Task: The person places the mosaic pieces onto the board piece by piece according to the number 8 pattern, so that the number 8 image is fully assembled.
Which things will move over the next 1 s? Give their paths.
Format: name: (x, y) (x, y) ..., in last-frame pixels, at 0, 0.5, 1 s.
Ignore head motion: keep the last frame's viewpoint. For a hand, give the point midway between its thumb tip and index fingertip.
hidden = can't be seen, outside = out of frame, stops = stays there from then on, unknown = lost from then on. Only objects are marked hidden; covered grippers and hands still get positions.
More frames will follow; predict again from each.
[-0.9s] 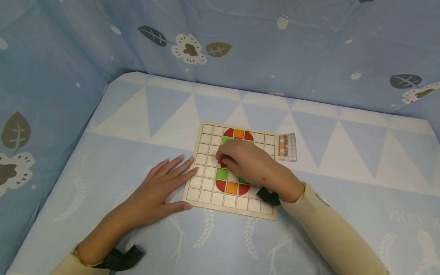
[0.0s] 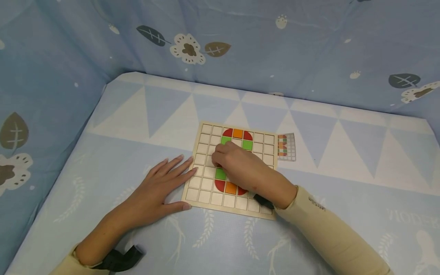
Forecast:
right hand: (217, 166) (235, 172) unknown

